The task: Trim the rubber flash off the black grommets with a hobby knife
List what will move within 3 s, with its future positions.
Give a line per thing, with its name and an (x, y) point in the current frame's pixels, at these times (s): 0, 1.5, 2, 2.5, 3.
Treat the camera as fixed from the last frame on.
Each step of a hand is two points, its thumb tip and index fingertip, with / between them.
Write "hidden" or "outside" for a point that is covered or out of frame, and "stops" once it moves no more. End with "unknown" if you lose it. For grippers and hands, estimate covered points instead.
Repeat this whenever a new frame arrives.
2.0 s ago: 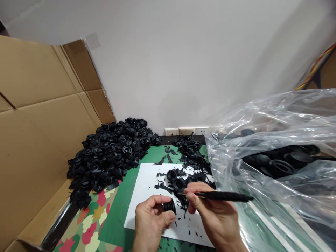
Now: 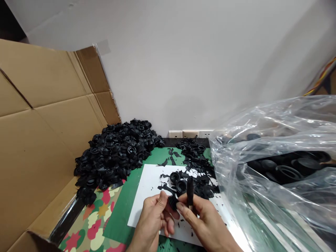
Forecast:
black hobby knife: (190, 193) (193, 186) (191, 187) (188, 187) (187, 188)
left hand: (169, 191)/(175, 207) (178, 204)/(173, 192) (174, 207)/(170, 194) (171, 201)/(170, 199) (170, 196)/(170, 202)
right hand: (176, 202)/(177, 212) (178, 193)/(186, 207) (178, 193)/(186, 207) (175, 193)/(186, 210) (175, 193)/(185, 210)

